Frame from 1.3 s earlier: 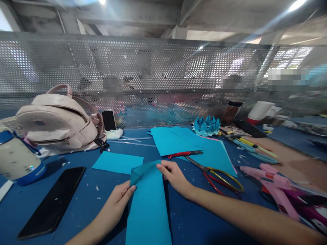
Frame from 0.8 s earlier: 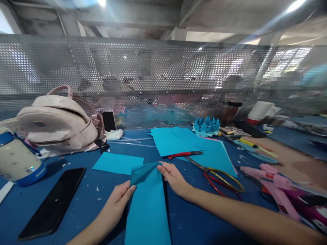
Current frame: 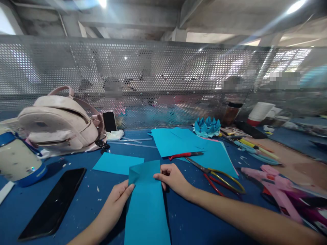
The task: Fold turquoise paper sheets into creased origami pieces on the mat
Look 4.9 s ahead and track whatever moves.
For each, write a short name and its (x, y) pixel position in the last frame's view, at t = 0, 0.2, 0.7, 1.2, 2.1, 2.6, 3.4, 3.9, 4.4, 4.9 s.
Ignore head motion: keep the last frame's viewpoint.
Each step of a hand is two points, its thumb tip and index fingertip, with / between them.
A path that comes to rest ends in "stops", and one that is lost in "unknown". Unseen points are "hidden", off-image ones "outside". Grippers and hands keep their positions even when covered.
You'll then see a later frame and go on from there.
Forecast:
large creased turquoise paper sheet: (147, 204) (148, 204) (147, 202) (147, 202) (145, 201) (146, 201) (144, 200) (141, 197) (139, 195) (136, 192)
left hand: (138, 182)/(144, 187) (138, 184)/(144, 190) (137, 182)/(142, 187) (136, 181)/(138, 191) (134, 179)/(136, 190) (134, 179)/(138, 185) (134, 178)/(134, 187) (129, 176)/(121, 190) (126, 174)/(118, 188) (123, 173)/(120, 184)
right hand: (152, 175)/(162, 182) (154, 170)/(165, 186) (157, 167)/(161, 183) (152, 175)/(163, 186) (151, 179)/(160, 185) (152, 173)/(165, 180) (150, 175)/(159, 183) (150, 178)/(155, 183) (149, 182)/(154, 185) (149, 182)/(151, 184)

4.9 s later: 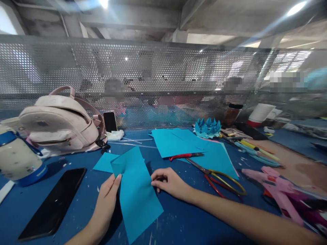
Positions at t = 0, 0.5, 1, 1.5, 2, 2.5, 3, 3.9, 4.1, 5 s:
large creased turquoise paper sheet: (136, 193) (135, 190) (138, 191) (144, 198) (150, 204) (151, 207) (154, 210) (152, 218) (150, 222) (144, 205)
right hand: (149, 183)/(152, 185) (149, 187)/(153, 185) (152, 179)/(158, 185) (157, 174)/(160, 187) (158, 168)/(166, 183) (158, 170)/(167, 184) (160, 166)/(167, 181) (157, 176)/(149, 170) (157, 182)/(149, 176) (158, 189)/(151, 172)

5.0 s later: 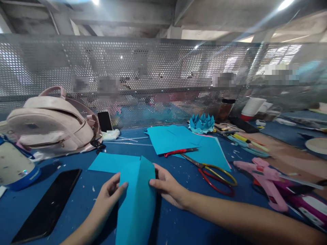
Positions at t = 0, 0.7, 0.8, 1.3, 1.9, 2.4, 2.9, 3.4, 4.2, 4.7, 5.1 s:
large creased turquoise paper sheet: (137, 201) (142, 221) (144, 224) (143, 232) (140, 222) (138, 217) (137, 213) (137, 203) (131, 198) (134, 195) (136, 193)
left hand: (129, 180)/(131, 175) (119, 195)/(127, 177) (124, 195)/(132, 179) (143, 205)/(137, 200) (136, 199)/(130, 202) (131, 181)/(122, 193) (128, 178)/(121, 190) (119, 167)/(114, 167) (111, 164)/(102, 176) (110, 163)/(108, 172) (115, 167)/(116, 166)
right hand: (150, 184)/(144, 168) (152, 192)/(149, 179) (153, 193)/(150, 181) (142, 209)/(141, 197) (137, 198)/(137, 200) (136, 184)/(143, 188) (137, 178)/(143, 183) (147, 156)/(147, 156) (146, 158)/(158, 167) (149, 155)/(160, 163) (152, 152)/(153, 159)

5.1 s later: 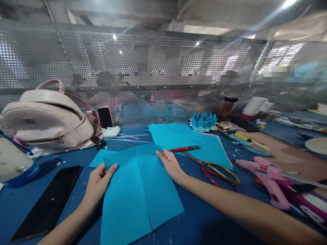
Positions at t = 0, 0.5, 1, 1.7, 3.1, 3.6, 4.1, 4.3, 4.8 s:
large creased turquoise paper sheet: (140, 191) (142, 190) (141, 183) (136, 175) (137, 176) (137, 181) (136, 177) stops
left hand: (119, 164)/(118, 164) (119, 164)/(117, 167) (121, 165)/(116, 172) (117, 163)/(115, 158) (121, 167)/(117, 164) (120, 166)/(114, 175) (120, 166)/(113, 175) (119, 164)/(116, 169) (117, 164)/(117, 165)
right hand: (155, 149)/(156, 157) (157, 149)/(160, 159) (159, 147)/(166, 156) (154, 152)/(153, 161) (152, 156)/(148, 154) (149, 159)/(146, 154) (150, 156)/(149, 153) (151, 155)/(150, 153) (151, 154)/(149, 147)

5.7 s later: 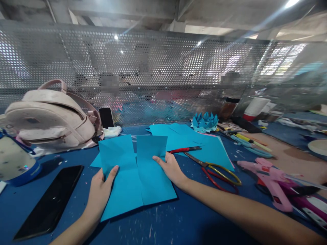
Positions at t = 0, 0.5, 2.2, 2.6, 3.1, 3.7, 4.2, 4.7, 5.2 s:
large creased turquoise paper sheet: (138, 175) (138, 174) (164, 210) outside outside outside stops
right hand: (153, 155)/(149, 149) (153, 154)/(150, 149) (158, 173)/(153, 165) (168, 215)/(158, 207) (161, 236)/(154, 228) (162, 242)/(155, 231) (162, 244)/(155, 234) (163, 243)/(155, 232) (163, 236)/(156, 225)

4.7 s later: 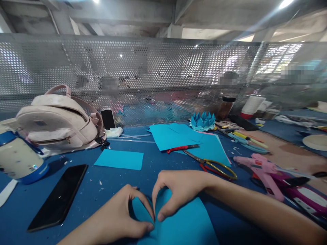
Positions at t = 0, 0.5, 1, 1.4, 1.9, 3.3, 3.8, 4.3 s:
large creased turquoise paper sheet: (178, 222) (179, 220) (182, 218) (158, 210) (139, 204) (158, 219) stops
smaller turquoise paper piece: hidden hidden (131, 188) (121, 166) (117, 169) stops
left hand: (148, 229)/(151, 216) (145, 228)/(150, 216) (133, 182)/(134, 184) (106, 151)/(110, 144) (135, 189)/(136, 179) (142, 182)/(139, 186) (146, 179)/(140, 186) (136, 197)/(140, 182)
right hand: (161, 223)/(155, 216) (161, 218)/(156, 211) (170, 213)/(162, 211) (163, 176)/(155, 175) (153, 173)/(148, 170) unknown

